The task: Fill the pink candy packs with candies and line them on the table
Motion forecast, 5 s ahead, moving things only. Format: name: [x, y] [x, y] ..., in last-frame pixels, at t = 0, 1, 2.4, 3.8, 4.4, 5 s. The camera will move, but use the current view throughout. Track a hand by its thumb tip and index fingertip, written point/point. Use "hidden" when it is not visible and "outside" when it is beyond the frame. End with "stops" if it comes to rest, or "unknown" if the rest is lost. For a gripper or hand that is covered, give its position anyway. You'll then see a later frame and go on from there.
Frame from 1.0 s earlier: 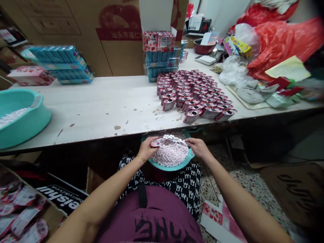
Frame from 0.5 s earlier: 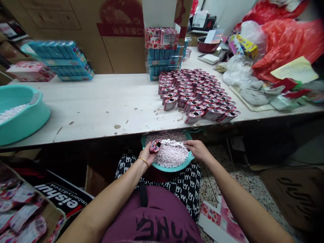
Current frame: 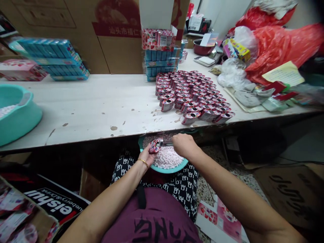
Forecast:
metal scoop: [167, 142] [169, 145] [174, 148] [169, 153] [168, 148] [171, 144]
pink candy pack: [155, 145] [150, 145] [149, 147] [168, 109] stops
pink candy pack: hidden hidden hidden hidden [65, 191] [158, 144]
left hand: [151, 143]/[152, 142] [145, 143]/[148, 141] [145, 147]/[146, 146] [63, 231]/[61, 221] [79, 192]/[71, 179] [158, 148]/[161, 141]
right hand: [177, 143]/[173, 144] [178, 148]/[174, 146] [185, 151]/[180, 150] [173, 153]/[173, 152] [175, 151]/[173, 150] [183, 145]/[178, 145]

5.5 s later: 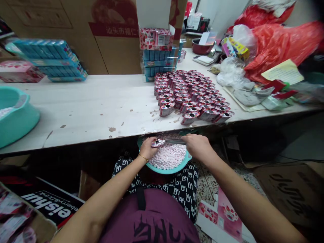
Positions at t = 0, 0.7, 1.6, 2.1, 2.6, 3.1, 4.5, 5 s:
metal scoop: [173, 141] [170, 146] [168, 141] [170, 140] [174, 137] [184, 134] [167, 147] [165, 148]
pink candy pack: [157, 143] [148, 141] [156, 142] [154, 142] [155, 140] [160, 131] [168, 116] [168, 116]
left hand: [157, 148]/[158, 140] [153, 146]/[149, 139] [157, 147]/[157, 140] [161, 146]/[157, 140] [159, 146]/[155, 138] [163, 135]/[160, 128] unknown
right hand: [188, 142]/[183, 142] [177, 149]/[174, 147] [181, 140]/[176, 140] [184, 141]/[177, 139] [186, 139]/[179, 136] [198, 138]/[191, 135] [172, 151]/[170, 150] [172, 152]/[170, 150]

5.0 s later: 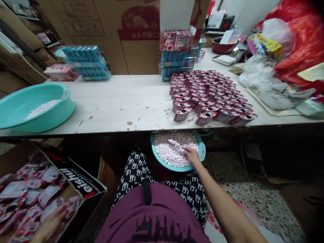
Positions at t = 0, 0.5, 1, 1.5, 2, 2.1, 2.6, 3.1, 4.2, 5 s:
metal scoop: [177, 146] [180, 144] [181, 142] [179, 139] [179, 138] [186, 138] [178, 146] [180, 139] [186, 148] [202, 138]
pink candy pack: [72, 205] [122, 159] [167, 141] [168, 141] [168, 142] [169, 141] [157, 137] [167, 138] [160, 138] [184, 116]
left hand: [87, 196]/[86, 194] [111, 157]/[115, 154] [165, 140]/[165, 142] [167, 140]/[167, 142] [169, 147]/[168, 140] [166, 146]/[168, 140] [157, 142]/[155, 136] [164, 143]/[166, 136] [158, 143]/[158, 136] [178, 121]/[180, 114]
right hand: [184, 150]/[181, 149] [187, 149]/[185, 148] [192, 143]/[188, 142] [186, 137]/[185, 137] [191, 136]/[188, 137] [199, 139]/[195, 140] [183, 148]/[179, 147] [192, 141]/[186, 140] [194, 151]/[190, 150] [215, 146]/[208, 142]

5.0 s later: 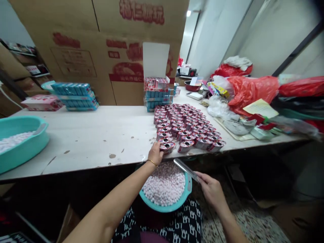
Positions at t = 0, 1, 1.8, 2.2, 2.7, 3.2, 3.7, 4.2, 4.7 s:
metal scoop: [186, 169] [173, 188] [166, 177] [171, 172] [169, 174] [166, 169] [166, 180] [166, 172] [165, 168]
pink candy pack: hidden hidden [72, 220] [151, 171] [154, 176] [154, 173] [148, 174] [150, 174] [150, 173]
left hand: [163, 151]/[164, 144] outside [75, 230]/[76, 209] [156, 177]/[153, 169] [152, 172]/[154, 173] [150, 172]/[151, 171] [143, 173]/[144, 171] [147, 172]/[149, 171] [146, 173]/[148, 172]
right hand: [198, 177]/[192, 173] [174, 187]/[172, 188] [175, 182]/[172, 182] [180, 178]/[176, 176] [180, 177]/[176, 178] [177, 170]/[173, 169] [172, 184]/[169, 182] [177, 173]/[172, 172] [178, 169]/[174, 169]

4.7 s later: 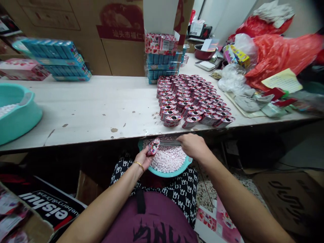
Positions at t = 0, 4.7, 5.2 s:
metal scoop: [170, 142] hidden [176, 159]
pink candy pack: [153, 146] hidden [175, 125]
pink candy pack: hidden outside [109, 176]
left hand: [149, 147]/[151, 146] outside [103, 170]/[110, 165]

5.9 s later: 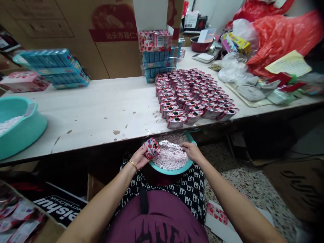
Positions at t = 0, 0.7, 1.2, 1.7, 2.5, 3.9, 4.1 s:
metal scoop: [172, 145] [170, 148] [169, 150] [168, 144] [167, 140] [138, 107] [152, 138]
pink candy pack: [152, 148] [154, 147] [145, 149] [151, 146] [155, 147] [142, 113] [144, 110]
left hand: [148, 146]/[150, 142] [149, 145]/[152, 141] [141, 148]/[143, 144] [148, 146]/[150, 143] [150, 147]/[151, 143] unknown

